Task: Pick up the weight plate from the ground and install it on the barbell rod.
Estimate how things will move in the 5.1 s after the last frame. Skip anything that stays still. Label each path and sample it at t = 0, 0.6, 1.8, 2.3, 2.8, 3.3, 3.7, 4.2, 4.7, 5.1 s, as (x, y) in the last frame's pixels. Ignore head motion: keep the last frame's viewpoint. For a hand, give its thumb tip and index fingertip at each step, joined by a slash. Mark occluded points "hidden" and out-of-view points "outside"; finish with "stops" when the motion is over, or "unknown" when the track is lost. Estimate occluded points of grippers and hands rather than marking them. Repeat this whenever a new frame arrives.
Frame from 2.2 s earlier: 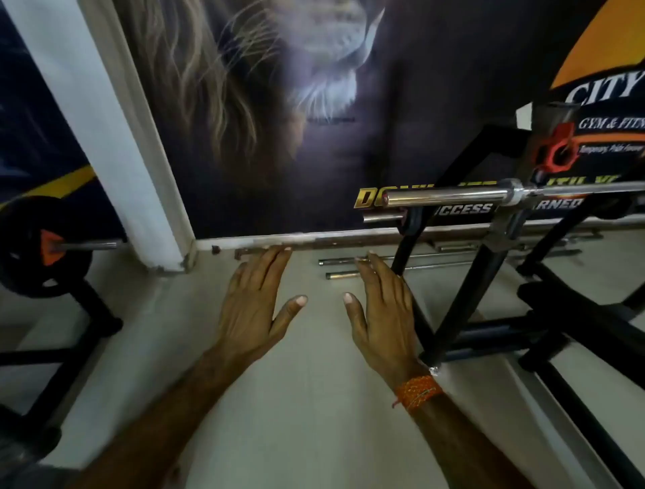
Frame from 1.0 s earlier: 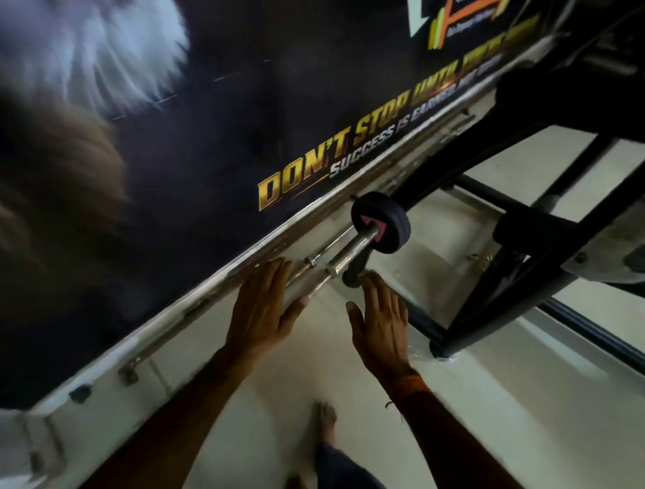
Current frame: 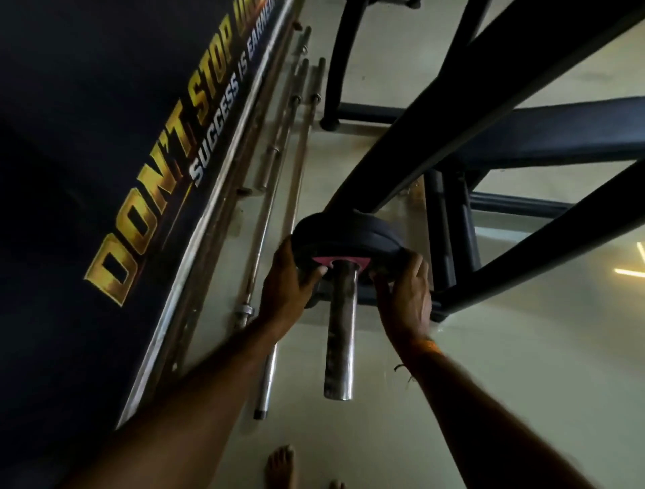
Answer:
black weight plate with pink triangle: (346, 260) (344, 297) outside hidden hidden hidden hidden outside outside outside
left hand: (325, 268)/(293, 235) (321, 302)/(299, 282) unknown
right hand: (378, 273)/(397, 258) (378, 312)/(395, 296) unknown

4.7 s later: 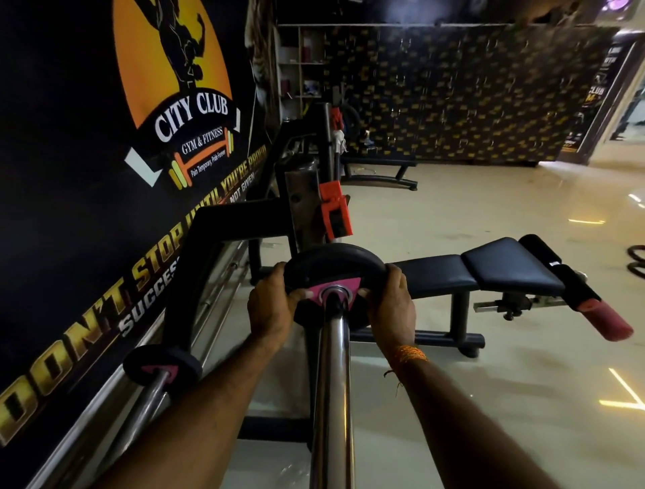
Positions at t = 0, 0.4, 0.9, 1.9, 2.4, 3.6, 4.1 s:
black weight plate with pink triangle: (335, 286) (331, 287) (339, 271) stops
black weight plate with pink triangle: (161, 367) (161, 367) (161, 367) (161, 363) (157, 379) outside outside
left hand: (313, 289)/(293, 267) (289, 295)/(262, 264) (68, 397)/(62, 356) (135, 370)/(126, 352) (133, 380)/(128, 372) outside outside
right hand: (363, 290)/(382, 270) (349, 286)/(372, 260) (128, 387)/(168, 346) (176, 366)/(194, 347) (180, 383)/(180, 373) outside outside

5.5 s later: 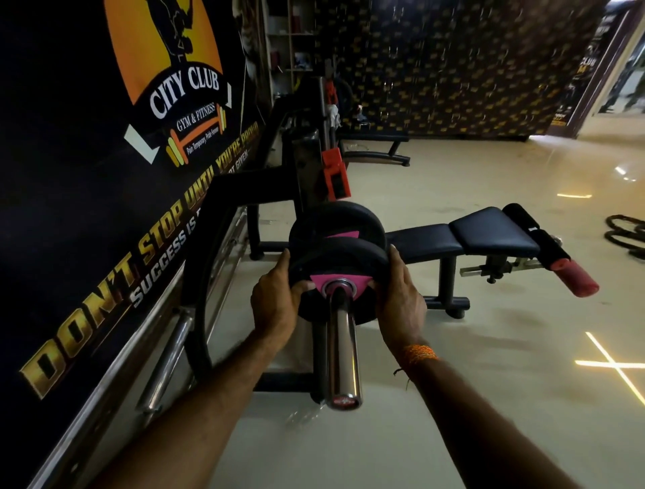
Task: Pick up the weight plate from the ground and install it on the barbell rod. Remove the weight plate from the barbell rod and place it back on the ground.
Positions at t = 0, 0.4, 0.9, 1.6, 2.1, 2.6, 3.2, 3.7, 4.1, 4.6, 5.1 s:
black weight plate with pink triangle: (339, 279) (338, 246) (338, 247) (357, 250) hidden hidden hidden hidden hidden hidden hidden
left hand: (314, 278)/(287, 246) (312, 243)/(286, 214) (330, 240)/(290, 210) (559, 301)/(530, 269) outside outside outside outside (607, 147)/(589, 149) (526, 129)/(511, 133) (463, 115)/(452, 118)
right hand: (372, 276)/(393, 245) (368, 244)/(392, 216) (378, 250)/(395, 227) (623, 332)/(636, 321) outside outside outside outside (617, 149)/(610, 149) (530, 129)/(523, 131) (463, 114)/(456, 116)

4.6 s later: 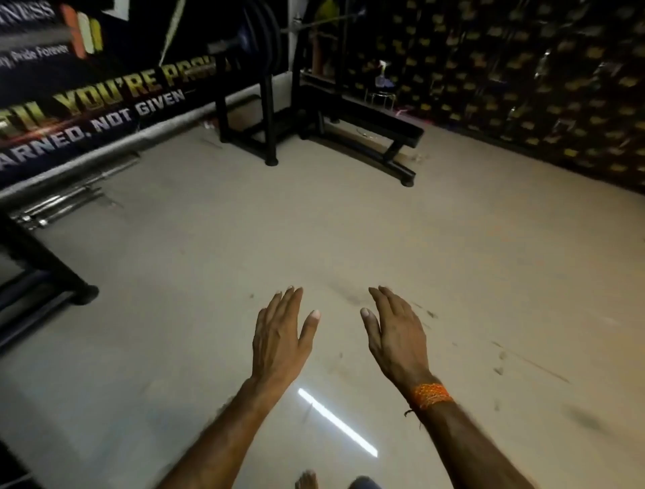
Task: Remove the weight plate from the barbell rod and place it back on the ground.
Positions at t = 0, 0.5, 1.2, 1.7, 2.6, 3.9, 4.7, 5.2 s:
black weight plate with pink triangle: hidden hidden hidden outside outside outside (15, 114) (36, 52)
left hand: (314, 312)/(298, 289) (265, 157)/(246, 154) (196, 86)/(183, 87) (134, 54)/(119, 60) (22, 56)/(9, 62) outside (22, 116)/(18, 119) (41, 50)/(44, 57)
right hand: (367, 310)/(373, 293) (297, 152)/(296, 150) (213, 75)/(213, 78) (149, 50)/(146, 53) (21, 48)/(11, 49) outside (12, 110)/outside (30, 47)/(15, 50)

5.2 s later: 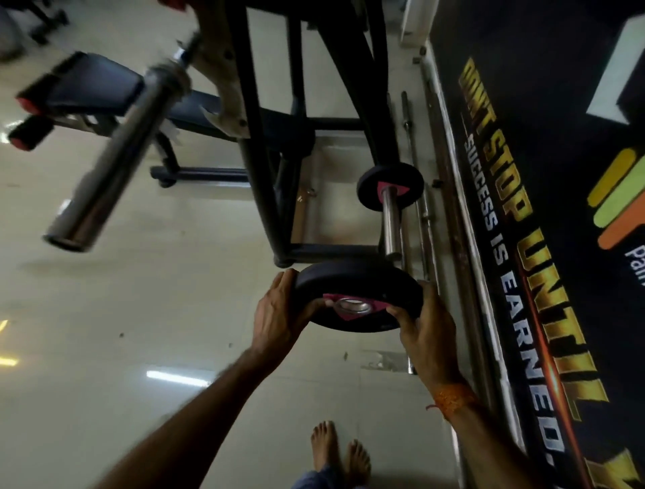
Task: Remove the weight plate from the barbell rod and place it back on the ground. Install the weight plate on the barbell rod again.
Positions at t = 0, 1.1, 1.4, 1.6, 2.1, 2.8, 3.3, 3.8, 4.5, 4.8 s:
black weight plate with pink triangle: (355, 299) (90, 245) (107, 230) (126, 201) (169, 122) (186, 98) (181, 100) stops
left hand: (329, 299)/(304, 289) outside outside/(9, 209) (48, 198)/(14, 154) (111, 114)/(86, 91) (131, 86)/(109, 70) (168, 113)/(146, 59) (353, 174)/(339, 140) (376, 184)/(369, 178) (374, 187)/(368, 183)
right hand: (388, 304)/(409, 281) (64, 251)/(126, 213) (85, 233)/(135, 200) (104, 197)/(143, 170) (168, 109)/(183, 79) (184, 84)/(202, 57) (217, 110)/(242, 84) (394, 178)/(410, 162) (409, 190)/(422, 171) (409, 193)/(422, 179)

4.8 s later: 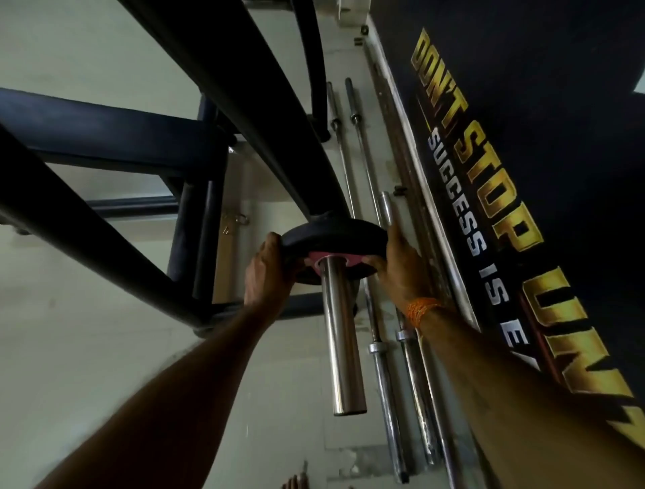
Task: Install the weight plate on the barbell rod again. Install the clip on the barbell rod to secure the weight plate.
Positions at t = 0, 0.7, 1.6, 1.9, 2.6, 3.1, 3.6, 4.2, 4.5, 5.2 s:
black weight plate with pink triangle: (334, 253) outside hidden hidden hidden hidden hidden hidden hidden hidden
left hand: (300, 255)/(289, 246) outside unknown
right hand: (365, 257)/(385, 226) outside unknown

